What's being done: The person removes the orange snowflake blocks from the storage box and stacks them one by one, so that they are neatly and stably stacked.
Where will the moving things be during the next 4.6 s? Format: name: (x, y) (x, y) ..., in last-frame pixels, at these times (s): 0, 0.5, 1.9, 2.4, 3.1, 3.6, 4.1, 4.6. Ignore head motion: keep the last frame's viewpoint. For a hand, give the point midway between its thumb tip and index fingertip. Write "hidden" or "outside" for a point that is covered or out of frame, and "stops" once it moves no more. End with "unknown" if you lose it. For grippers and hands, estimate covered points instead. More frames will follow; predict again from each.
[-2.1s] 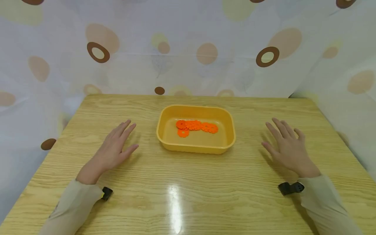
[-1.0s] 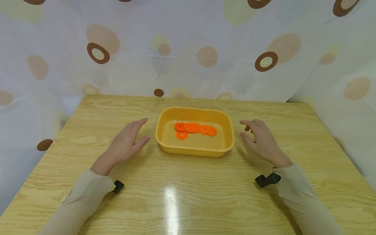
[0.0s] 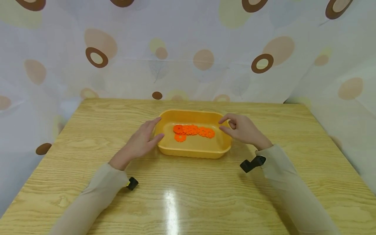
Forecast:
orange snowflake block: (210, 133) (210, 133) (209, 132) (208, 133) (204, 130) (209, 121) (219, 120) (233, 118)
right hand: (222, 127) (212, 128) (211, 133) (211, 136) (208, 127) (214, 119) (226, 119) (240, 119)

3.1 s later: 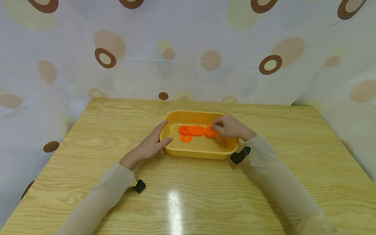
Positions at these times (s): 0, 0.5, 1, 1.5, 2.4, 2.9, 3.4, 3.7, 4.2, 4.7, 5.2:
orange snowflake block: (210, 131) (215, 122) (225, 121) (240, 120) (245, 128) (244, 135) (244, 136) stops
right hand: (214, 128) (220, 120) (233, 120) (247, 120) (250, 126) (247, 133) (249, 135) (249, 134) (249, 129) (248, 123) (243, 120)

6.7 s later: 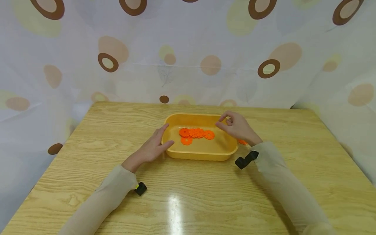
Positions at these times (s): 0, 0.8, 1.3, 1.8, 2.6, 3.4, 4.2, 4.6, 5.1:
orange snowflake block: (209, 135) (209, 135) (209, 135) (209, 134) (210, 137) (207, 136) (217, 123) (224, 123) (242, 121)
right hand: (220, 123) (212, 130) (211, 132) (211, 133) (213, 133) (212, 134) (223, 121) (231, 121) (249, 121)

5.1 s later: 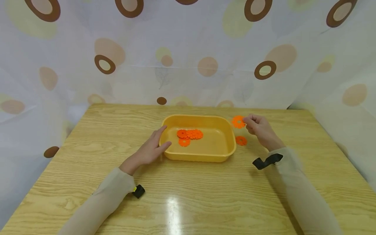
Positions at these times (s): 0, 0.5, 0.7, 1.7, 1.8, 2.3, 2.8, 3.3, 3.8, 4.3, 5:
orange snowflake block: (239, 122) (243, 133) (243, 136) (242, 141) stops
right hand: (246, 122) (249, 131) (249, 134) (247, 137) (247, 137) (248, 131) (245, 125) (240, 120) (234, 114) (225, 111) (216, 107)

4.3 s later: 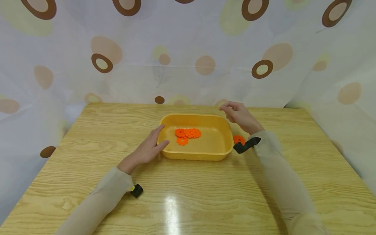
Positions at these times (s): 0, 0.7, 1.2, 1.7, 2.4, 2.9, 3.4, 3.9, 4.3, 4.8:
right hand: (223, 110) (214, 106) (207, 108) (202, 114) (199, 121) (198, 128) (199, 130) stops

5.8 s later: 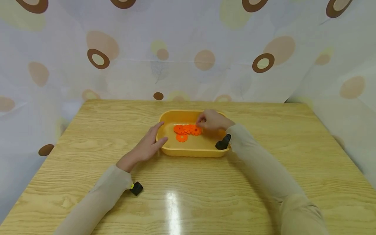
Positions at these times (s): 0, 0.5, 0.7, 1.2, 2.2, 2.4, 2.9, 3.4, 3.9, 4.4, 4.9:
orange snowflake block: (196, 129) (196, 123) (197, 122) (202, 116) (221, 117) (228, 116) (244, 123) (241, 134) stops
right hand: (200, 125) (201, 119) (201, 119) (207, 113) (226, 114) (233, 113) (247, 122) (244, 130) (243, 130) (242, 132) (241, 128)

